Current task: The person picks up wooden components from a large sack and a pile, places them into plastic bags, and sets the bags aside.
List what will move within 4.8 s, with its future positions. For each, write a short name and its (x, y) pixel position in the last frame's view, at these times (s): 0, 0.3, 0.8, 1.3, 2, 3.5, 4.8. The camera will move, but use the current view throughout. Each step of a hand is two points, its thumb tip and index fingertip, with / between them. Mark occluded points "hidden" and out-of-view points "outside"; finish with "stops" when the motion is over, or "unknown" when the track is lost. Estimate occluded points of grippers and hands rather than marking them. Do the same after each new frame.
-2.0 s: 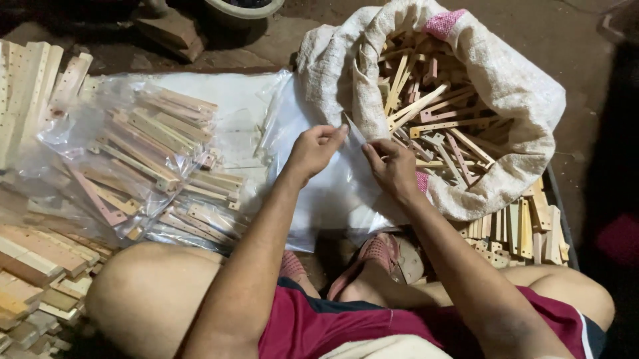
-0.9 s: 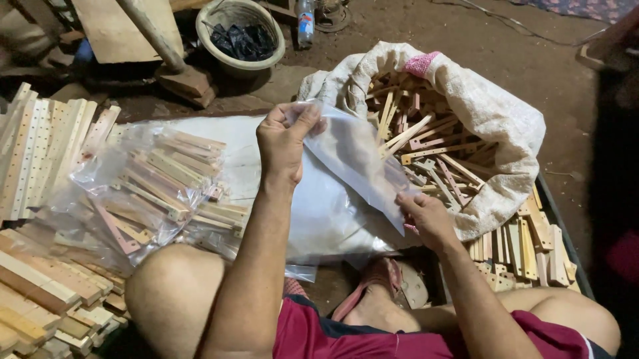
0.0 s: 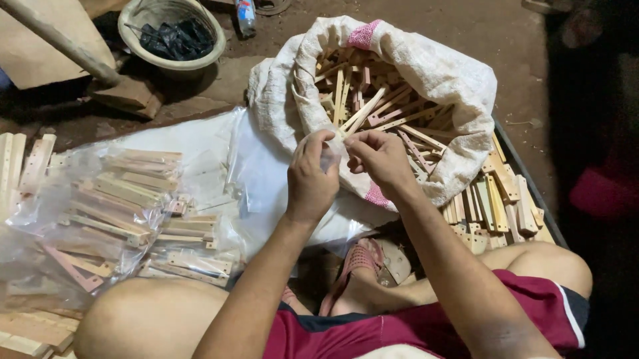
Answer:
clear plastic bag: (336, 155) (347, 157) (358, 163) (366, 162) (364, 175) (426, 182) (434, 196)
left hand: (339, 160)/(333, 136) (352, 152)/(346, 154) (354, 154)/(352, 157) (362, 162)/(362, 160) (358, 167)/(359, 156) (421, 165)/(418, 178) (428, 175)/(429, 179)
right hand: (347, 142)/(348, 143) (358, 147)/(357, 148) (365, 154)/(364, 157) (365, 151)/(384, 141) (370, 167)/(370, 169) (531, 181)/(535, 188) (498, 197)/(504, 197)

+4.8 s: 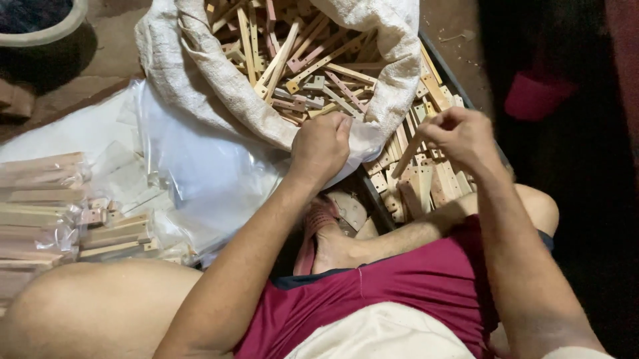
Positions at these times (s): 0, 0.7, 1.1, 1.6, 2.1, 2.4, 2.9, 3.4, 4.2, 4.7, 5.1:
clear plastic bag: (361, 145) (335, 150) (294, 141) (203, 130) (196, 123) (200, 126) (207, 140) (197, 146) (219, 152) (228, 145) (229, 142)
pale L-shaped wooden piece: (282, 58) (282, 58) (282, 58) (282, 58) (288, 54) (273, 28) (238, 121) hidden hidden hidden hidden
left hand: (349, 124)/(354, 127) (328, 124)/(337, 123) (277, 114)/(290, 109) (170, 109)/(185, 104) (165, 119)/(180, 115) (166, 118)/(185, 114) (176, 128)/(187, 123) (170, 128)/(185, 120) (195, 129)/(204, 123) (205, 120)/(219, 125) (208, 123)/(221, 125)
right hand: (427, 131)/(433, 128) (341, 163)/(338, 151) (305, 126)/(296, 124) (268, 65)/(274, 74) (272, 87)/(279, 91) (275, 79)/(267, 66) (254, 109)/(287, 98) (204, 129)/(189, 110) (220, 138)/(236, 153) (274, 106)/(291, 99) (337, 70)/(347, 91)

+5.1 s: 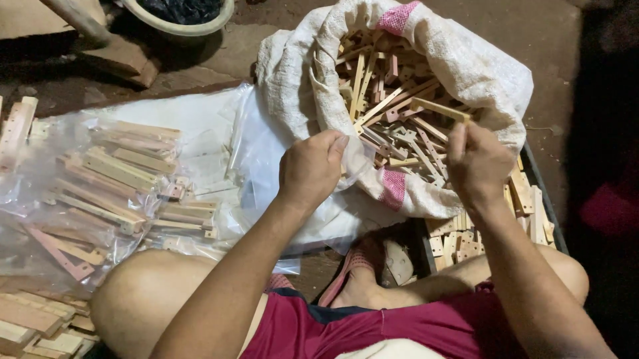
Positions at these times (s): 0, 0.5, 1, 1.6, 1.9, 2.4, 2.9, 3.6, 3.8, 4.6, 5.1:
clear plastic bag: (351, 162) (354, 170) (349, 166) (369, 86) (340, 84) (344, 114) (354, 146) (314, 75) (309, 83) (329, 90) (349, 130)
yellowish L-shaped wooden piece: (439, 109) (405, 146) (343, 156) (357, 72) (342, 54) hidden hidden (310, 92) (310, 94) (304, 89) hidden
left hand: (344, 141)/(348, 145) (341, 140)/(339, 163) (342, 139)/(346, 154) (327, 118)/(294, 87) (335, 104)/(342, 81) (325, 111)/(332, 114) (325, 105)/(332, 105) (361, 136)/(344, 126) (347, 145)/(341, 138) (341, 87)/(335, 68) (357, 115)/(343, 78)
right hand: (458, 128)/(459, 148) (460, 144)/(464, 181) (361, 145)/(371, 137) (353, 135)/(339, 139) (351, 139)/(336, 160) (361, 103)/(358, 100) (382, 82)/(381, 74) (366, 168)/(360, 161) (367, 155)/(360, 140) (348, 178)/(342, 154) (342, 126)/(337, 127)

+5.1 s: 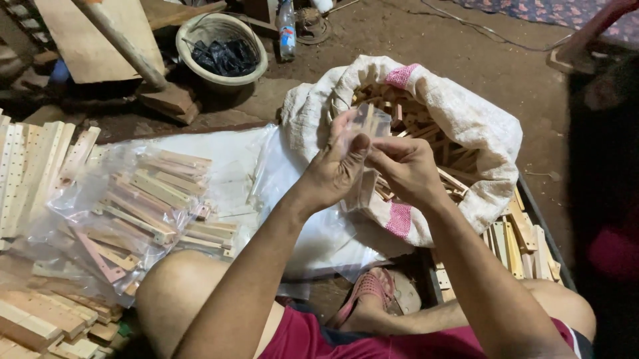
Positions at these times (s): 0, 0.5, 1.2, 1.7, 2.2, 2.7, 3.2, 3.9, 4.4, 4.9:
clear plastic bag: (365, 150) (372, 160) (284, 148) (153, 196) (9, 299) (16, 278) (90, 288) stops
clear plastic bag: hidden hidden hidden hidden hidden hidden hidden hidden (326, 217) (351, 171)
yellowish L-shaped wooden piece: hidden hidden (280, 168) (150, 198) hidden hidden hidden hidden hidden hidden
left hand: (372, 137)/(362, 114) (363, 122)/(369, 138) (166, 132)/(188, 131) (190, 202)/(188, 213) (46, 288)/(35, 304) (65, 279)/(58, 280) (240, 170)/(266, 164) (334, 156)/(338, 155) (310, 159)/(314, 157) (331, 147)/(334, 180)
right hand: (359, 151)/(356, 151) (380, 147)/(376, 137) (307, 222)/(308, 213) (208, 231)/(219, 220) (79, 316)/(102, 300) (108, 304)/(99, 287) (251, 202)/(247, 169) (359, 218)/(358, 213) (344, 216)/(342, 214) (377, 183)/(376, 169)

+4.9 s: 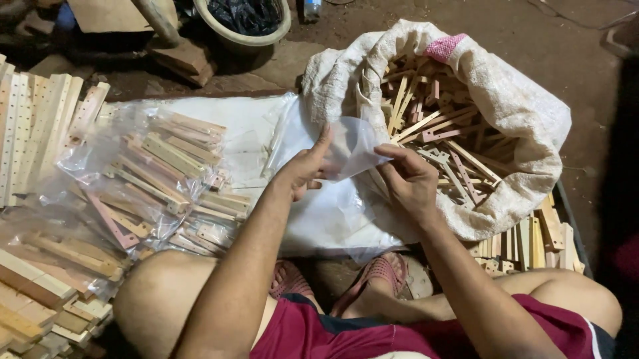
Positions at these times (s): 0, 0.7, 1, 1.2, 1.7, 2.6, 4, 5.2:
clear plastic bag: (349, 148) (400, 163) (413, 174) (410, 172) (432, 172) (444, 187) (451, 216) (472, 204)
left hand: (328, 121)/(330, 155) (391, 129)/(394, 130) (414, 151)/(416, 134) (421, 152)/(419, 119) (420, 152)/(423, 156) (448, 164)/(446, 167) (486, 173)/(488, 176) (488, 174)/(487, 180)
right hand: (376, 163)/(376, 148) (444, 153)/(441, 132) (445, 155)/(422, 154) (431, 172)/(430, 166) (432, 160)/(436, 182) (573, 167)/(549, 180) (483, 210)/(489, 201) (624, 225)/(629, 225)

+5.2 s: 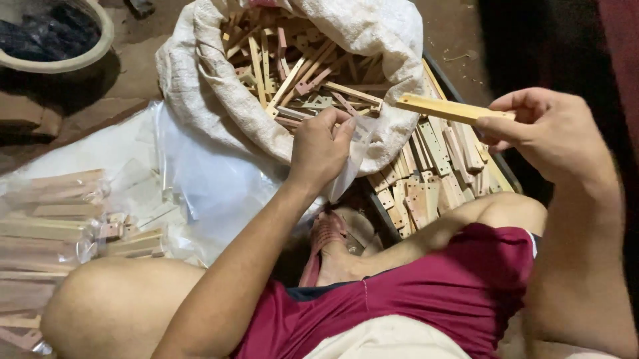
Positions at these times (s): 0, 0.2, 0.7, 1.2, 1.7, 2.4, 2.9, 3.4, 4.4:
clear plastic bag: (349, 160) (342, 161) (306, 165) (227, 160) (164, 69) (189, 103) (228, 130) (221, 107) (206, 80)
brown wooden piece with holes: hidden hidden hidden hidden (82, 86) (138, 130) (228, 182) (230, 171) (227, 147)
yellow wooden piece with holes: (454, 111) (418, 125) (345, 120) (258, 114) (151, 107) (167, 149) (246, 191) (248, 173) (200, 143)
left hand: (350, 123)/(353, 129) (346, 123)/(348, 128) (300, 114)/(304, 120) (127, 138)/(156, 110) (97, 140)/(108, 124) (95, 139)/(135, 120) (210, 189)/(246, 165) (239, 218)/(242, 197) (219, 180)/(208, 156)
right hand: (483, 121)/(489, 118) (458, 141)/(461, 113) (326, 151)/(330, 138) (229, 102)/(212, 107) (195, 11)/outside (179, 43)/(166, 37) (179, 74)/(155, 59) (241, 13)/outside (220, 134)/(217, 124)

